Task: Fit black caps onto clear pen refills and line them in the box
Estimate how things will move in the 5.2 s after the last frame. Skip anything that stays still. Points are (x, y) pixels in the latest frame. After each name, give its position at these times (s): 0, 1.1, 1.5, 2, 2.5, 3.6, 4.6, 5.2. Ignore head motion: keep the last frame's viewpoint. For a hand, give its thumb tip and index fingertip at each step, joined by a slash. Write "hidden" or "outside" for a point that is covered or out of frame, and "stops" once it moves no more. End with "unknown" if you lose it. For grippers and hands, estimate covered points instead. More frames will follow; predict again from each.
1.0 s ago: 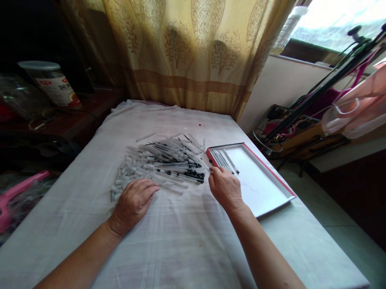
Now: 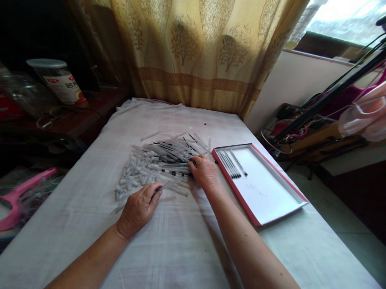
clear pen barrel: (156, 190) (157, 190) (164, 190) (167, 188) (166, 188) (174, 191) (174, 192) (176, 190)
thin black ink refill: hidden (198, 178) (178, 186) (172, 186) hidden hidden hidden hidden
small black end cap: hidden hidden hidden hidden (208, 183) (190, 190) (189, 193) (195, 189)
left hand: (160, 193)/(162, 186) (161, 192)/(162, 187) (163, 195)/(165, 190) (164, 195)/(166, 190) (161, 193)/(163, 189) (165, 198)/(168, 191) (165, 198)/(171, 191) (164, 196)/(166, 191)
right hand: (190, 162)/(189, 162) (222, 172)/(221, 173) (194, 182)/(192, 182) (190, 187)/(187, 174) (209, 185)/(206, 183) (192, 190)/(189, 187) (191, 192)/(187, 189) (196, 189)/(194, 187)

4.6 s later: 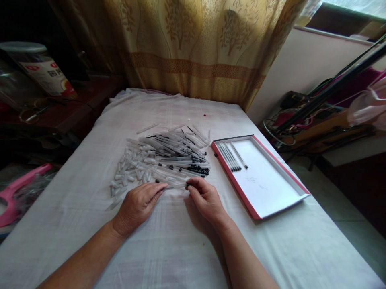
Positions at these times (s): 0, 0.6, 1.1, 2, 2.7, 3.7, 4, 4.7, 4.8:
translucent pen cap: hidden hidden hidden hidden hidden (122, 181) (144, 181) (155, 190) (157, 193)
left hand: (162, 193)/(167, 186) (160, 191)/(162, 186) (159, 189)/(159, 187) (160, 188)/(160, 190) (161, 191)/(159, 189) (129, 181)/(123, 181) (144, 185)/(145, 179) (158, 194)/(159, 189) (160, 195)/(162, 191)
right hand: (188, 187)/(185, 183) (194, 183)/(191, 181) (194, 182)/(193, 180) (192, 183)/(190, 180) (191, 183)/(190, 181) (190, 182)/(190, 182) (193, 182)/(192, 182) (189, 189)/(185, 189) (187, 193)/(183, 192)

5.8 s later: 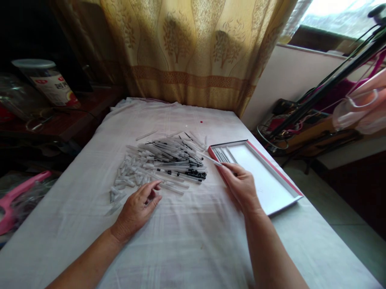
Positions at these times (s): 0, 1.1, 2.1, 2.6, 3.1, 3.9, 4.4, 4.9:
clear pen barrel: (213, 161) (230, 159) stops
clear pen barrel: hidden hidden (179, 171) (182, 173) (167, 187) (160, 186) (160, 187) (151, 187)
thin black ink refill: hidden hidden hidden hidden hidden hidden (179, 165) (193, 170)
left hand: (159, 196)/(162, 183) (160, 196)/(165, 190) (160, 196)/(165, 191) (159, 197)/(165, 191) (155, 196)/(159, 187) (155, 195)/(159, 188) (155, 195)/(159, 187) (152, 191)/(154, 186)
right hand: (221, 167)/(219, 165) (237, 162)/(233, 160) (189, 171)/(187, 170) (194, 172)/(192, 172) (186, 182)/(182, 184) (188, 165)/(186, 167) (189, 166)/(187, 166) (208, 171)/(208, 171)

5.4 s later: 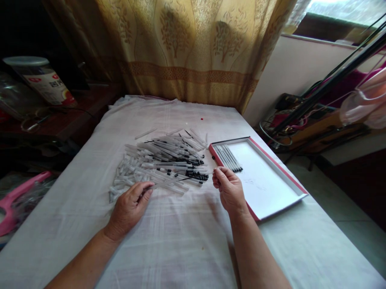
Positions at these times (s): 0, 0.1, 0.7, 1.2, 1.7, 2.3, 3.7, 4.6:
clear pen barrel: (152, 186) (152, 187) (152, 187) (154, 189) (154, 188) (161, 191) (170, 190) (170, 193)
thin black ink refill: (195, 175) (194, 177) (197, 174) (191, 181) (195, 175) (168, 188) hidden hidden
small black end cap: hidden hidden hidden hidden hidden hidden (187, 187) (187, 195)
left hand: (151, 191)/(153, 186) (151, 191)/(153, 186) (151, 191)/(153, 186) (152, 193)/(155, 188) (152, 193)/(155, 187) (160, 198)/(163, 191) stops
right hand: (216, 169)/(215, 171) (215, 169)/(214, 171) (218, 169)/(217, 171) (211, 171)/(210, 173) (216, 169)/(216, 172) (180, 187)/(177, 175) (189, 190)/(185, 186) (187, 188)/(187, 200)

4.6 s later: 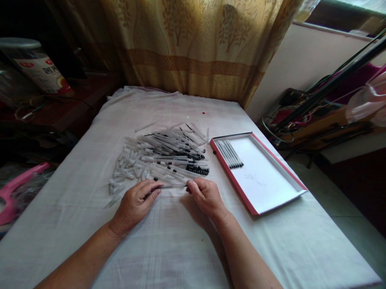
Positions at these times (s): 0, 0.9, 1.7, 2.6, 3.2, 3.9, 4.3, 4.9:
clear pen barrel: (171, 186) (170, 185) (171, 184) (174, 186) (173, 186) (168, 193) (173, 184) (179, 180)
small black end cap: (188, 189) (187, 184) (191, 183) (191, 181) (190, 182) hidden hidden hidden
translucent pen cap: hidden hidden hidden hidden hidden hidden (127, 170) (146, 169)
left hand: (159, 190)/(163, 186) (158, 190)/(163, 185) (159, 190)/(159, 189) (159, 190)/(161, 192) (160, 191)/(159, 193) (159, 194)/(158, 190) (129, 179)/(132, 176) (145, 173)/(147, 165)
right hand: (187, 182)/(187, 194) (188, 186)/(184, 183) (190, 183)/(187, 180) (191, 181)/(188, 179) (190, 181)/(188, 179) (178, 196)/(176, 195) (188, 188)/(184, 190) (192, 185)/(187, 185)

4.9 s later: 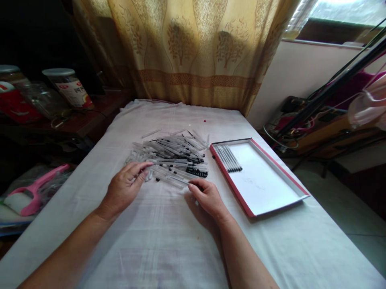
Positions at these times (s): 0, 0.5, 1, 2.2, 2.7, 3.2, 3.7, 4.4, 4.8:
clear pen barrel: (178, 180) (176, 175) (172, 175) (183, 156) (237, 152) (234, 154) (230, 152) stops
translucent pen cap: (149, 168) (157, 176) (162, 180) hidden hidden hidden hidden hidden hidden
left hand: (148, 171)/(150, 165) (160, 174)/(156, 175) (166, 177)/(165, 180) (164, 175)/(164, 173) (167, 179)/(166, 176) stops
right hand: (190, 185)/(186, 185) (190, 186)/(186, 188) (185, 189)/(180, 188) (202, 174)/(198, 172) (242, 157)/(242, 155) (240, 159)/(236, 157) (232, 156)/(230, 154) (197, 181)/(196, 178) (199, 182)/(196, 177)

